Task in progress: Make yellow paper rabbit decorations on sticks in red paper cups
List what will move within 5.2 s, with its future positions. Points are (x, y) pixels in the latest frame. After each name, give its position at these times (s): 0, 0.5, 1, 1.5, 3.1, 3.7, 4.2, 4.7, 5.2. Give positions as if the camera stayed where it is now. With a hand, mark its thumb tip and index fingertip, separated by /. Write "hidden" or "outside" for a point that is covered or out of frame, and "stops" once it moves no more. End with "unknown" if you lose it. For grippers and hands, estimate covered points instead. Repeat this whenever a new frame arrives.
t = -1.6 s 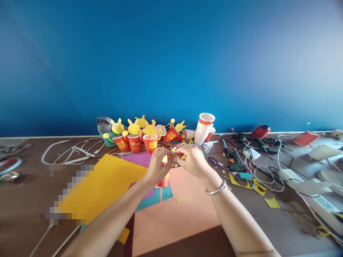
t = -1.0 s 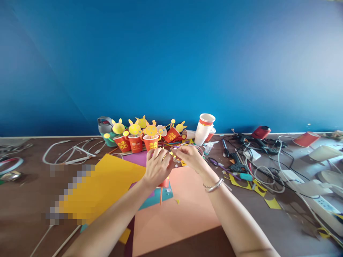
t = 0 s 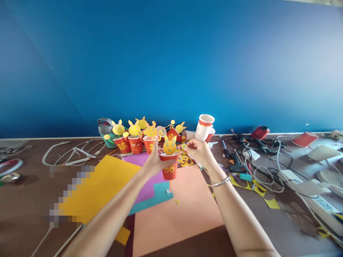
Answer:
red paper cup with yellow rabbit on a straw: (167, 173) (171, 168) (172, 168) (172, 169) (164, 172) (157, 174) (149, 172) (152, 175) (156, 184)
small stick with yellow paper circle: (183, 146) (183, 147) (183, 147) (182, 148) (175, 155) (167, 153) (159, 152) (160, 152) hidden
right hand: (183, 148)/(186, 149) (186, 146)/(180, 144) (183, 148)/(181, 147) (182, 150)/(180, 147) (186, 155)/(181, 157) (179, 163)/(178, 164) (167, 166)/(165, 167) (169, 165)/(168, 167) (171, 152)/(168, 155)

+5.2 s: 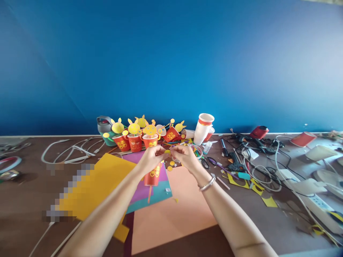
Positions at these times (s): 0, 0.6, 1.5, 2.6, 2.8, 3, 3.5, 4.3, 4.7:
small clear sheet of gem stickers: hidden (206, 145) (175, 147) (174, 151) (187, 140) (192, 148) hidden hidden hidden
left hand: (172, 153)/(168, 155) (170, 154)/(171, 157) (168, 157)/(175, 147) (169, 155)/(171, 156) (169, 152)/(170, 153) (171, 152)/(172, 151) (173, 155)/(175, 152) (171, 157)/(169, 140) (172, 152)/(168, 140)
right hand: (170, 151)/(167, 153) (197, 153)/(195, 154) (178, 155)/(177, 158) (175, 150)/(175, 154) (188, 143)/(187, 148) (191, 150)/(192, 154) (175, 149)/(176, 153) (173, 153)/(173, 155) (174, 151)/(172, 152)

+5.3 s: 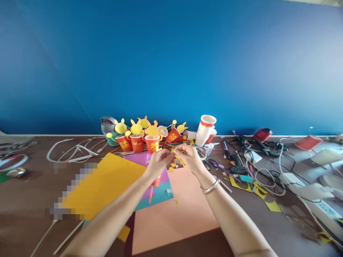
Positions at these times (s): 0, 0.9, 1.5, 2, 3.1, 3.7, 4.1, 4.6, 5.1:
right hand: (174, 150)/(173, 153) (174, 152)/(172, 155) (175, 152)/(172, 155) (175, 153)/(173, 158) (176, 154)/(173, 159) (176, 154)/(174, 159) (176, 154)/(174, 160) (176, 153)/(173, 156) (184, 155)/(184, 157)

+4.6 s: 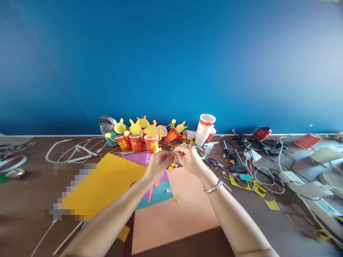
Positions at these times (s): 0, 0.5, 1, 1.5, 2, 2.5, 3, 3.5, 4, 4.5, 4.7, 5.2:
red paper cup with yellow rabbit on a straw: (156, 183) (156, 183) (156, 183) (156, 183) (156, 183) (156, 183) (156, 183) (156, 183) (156, 183) (154, 176) (161, 172) (169, 170)
small stick with yellow paper circle: (173, 152) (171, 151) (171, 151) (169, 149) (171, 151) (171, 152) (169, 151) (172, 151) (173, 153) (175, 150) (176, 147) (179, 146)
small clear sheet of gem stickers: hidden hidden (208, 145) (179, 151) (176, 151) (179, 151) (209, 145) hidden hidden hidden hidden hidden
left hand: (173, 156)/(174, 159) (172, 154)/(172, 156) (172, 154)/(171, 157) (167, 153)/(168, 155) (168, 155)/(169, 159) (168, 155)/(169, 158) (166, 154)/(168, 156) (172, 154)/(171, 157) (170, 153)/(170, 158) (165, 164)/(158, 155) (171, 165)/(163, 146) (177, 162)/(167, 145)
right hand: (175, 152)/(172, 156) (183, 154)/(184, 156) (206, 147)/(213, 145) (176, 153)/(177, 151) (174, 155)/(176, 153) (176, 153)/(176, 151) (209, 145)/(211, 143) (196, 144)/(193, 138) (177, 151)/(178, 152) (177, 149)/(175, 150) (177, 148)/(175, 145) (180, 146)/(180, 146)

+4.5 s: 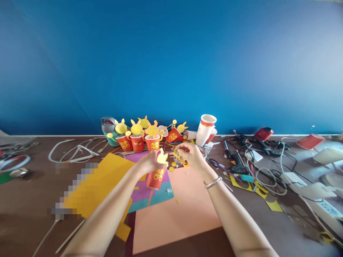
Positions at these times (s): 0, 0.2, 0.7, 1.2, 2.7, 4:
red paper cup with yellow rabbit on a straw: (156, 176) (163, 172) (171, 170) (168, 176) (165, 181) (165, 182)
left hand: (166, 164)/(159, 155) (172, 165)/(164, 146) (178, 162)/(169, 146) (174, 152)/(171, 157) (158, 149)/(173, 144) (159, 148)/(173, 145)
right hand: (178, 150)/(176, 150) (178, 148)/(176, 146) (181, 146)/(181, 146) (179, 148)/(177, 148) (172, 158)/(169, 160) (172, 158)/(170, 160)

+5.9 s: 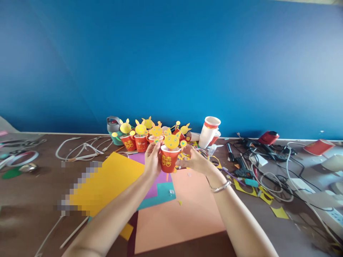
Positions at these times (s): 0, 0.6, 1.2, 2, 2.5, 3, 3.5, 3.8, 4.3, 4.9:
red paper cup with yellow rabbit on a straw: (169, 159) (174, 161) (177, 159) (178, 158) (179, 158) (179, 160) (182, 157) (178, 155) stops
small stick with yellow paper circle: (183, 143) (184, 143) (188, 141) (191, 141) (193, 142) (190, 143) (196, 141) (189, 136) stops
small stick with yellow paper circle: (161, 138) (163, 136) (165, 133) (166, 141) (168, 142) (167, 145) (171, 140) (165, 140) stops
left hand: (161, 143)/(160, 145) (168, 145)/(168, 145) (166, 142)/(169, 139) (180, 156)/(178, 146) (170, 144)/(169, 146) (170, 146)/(168, 147) (178, 154)/(177, 147) (181, 156)/(179, 149) (178, 154)/(177, 150) (177, 153)/(177, 149)

